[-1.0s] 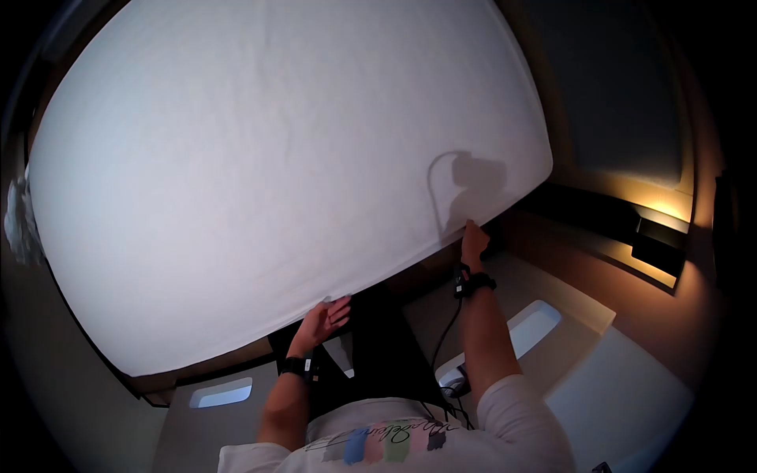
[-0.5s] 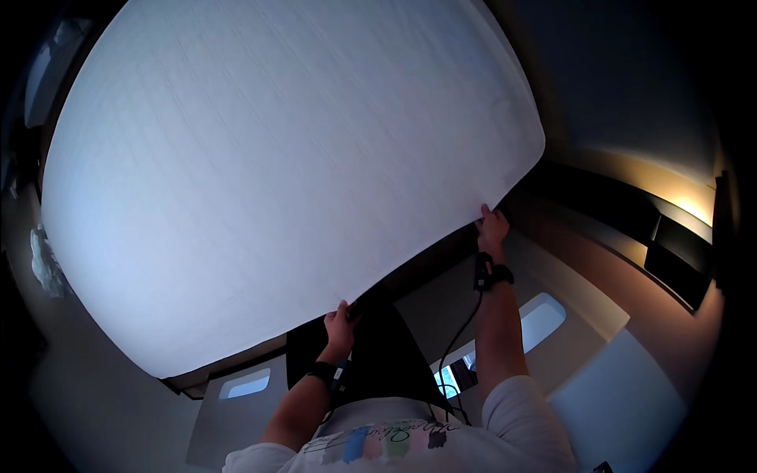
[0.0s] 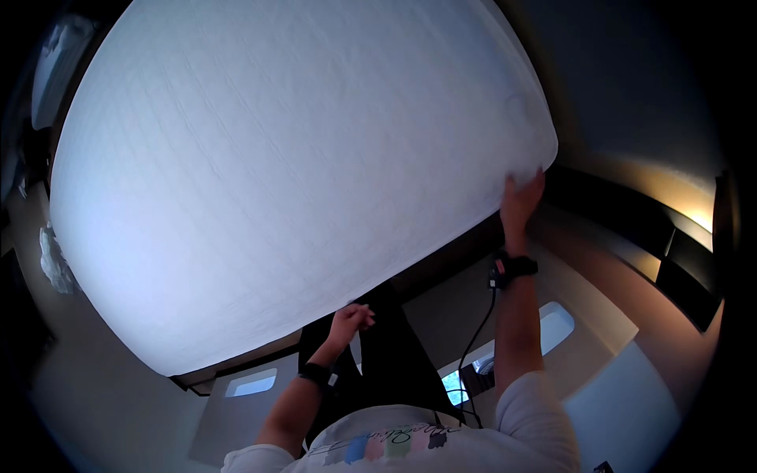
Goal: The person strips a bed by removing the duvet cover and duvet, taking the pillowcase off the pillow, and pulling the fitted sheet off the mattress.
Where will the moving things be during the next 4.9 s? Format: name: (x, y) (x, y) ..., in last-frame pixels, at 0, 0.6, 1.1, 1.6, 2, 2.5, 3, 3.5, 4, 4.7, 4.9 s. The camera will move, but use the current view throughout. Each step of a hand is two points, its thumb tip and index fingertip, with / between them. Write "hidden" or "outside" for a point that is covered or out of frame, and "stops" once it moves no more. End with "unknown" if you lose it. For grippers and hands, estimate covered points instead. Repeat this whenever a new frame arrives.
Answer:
white fitted sheet: (290, 166) (290, 166) (290, 166) (290, 166) (290, 166) (290, 166) (290, 166) (290, 166) (290, 166) (295, 22) (293, 29)
left hand: (364, 310)/(369, 316) (320, 311)/(317, 293) (283, 336)/(287, 329) (297, 338)/(301, 330) (276, 322)/(282, 314) (304, 342)/(308, 338) (403, 317)/(403, 308) (364, 224)/(339, 199) (367, 217)/(344, 195) (374, 225)/(350, 202) (375, 227)/(352, 205)
right hand: (509, 177)/(533, 166) (484, 157)/(506, 142) (451, 196)/(454, 200) (500, 235)/(503, 231) (502, 307)/(502, 299) (497, 123)/(496, 118) (443, 41)/(442, 48) (536, 176)/(534, 175) (546, 193)/(541, 191) (469, 17)/(477, 15) (477, 19)/(482, 16)

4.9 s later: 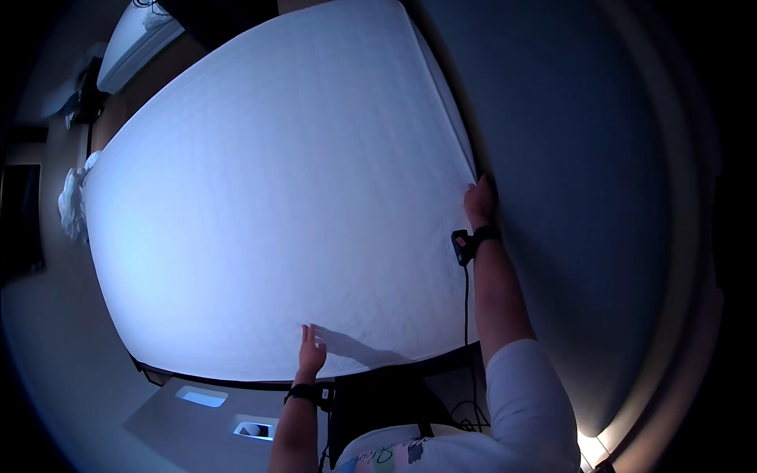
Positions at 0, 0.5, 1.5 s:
white fitted sheet: (286, 207) (264, 205) (236, 246)
left hand: (322, 345)/(311, 324) (336, 357)/(326, 334) (322, 382)/(312, 368)
right hand: (473, 185)/(480, 182) (471, 183)/(475, 179) (454, 228)/(454, 219)

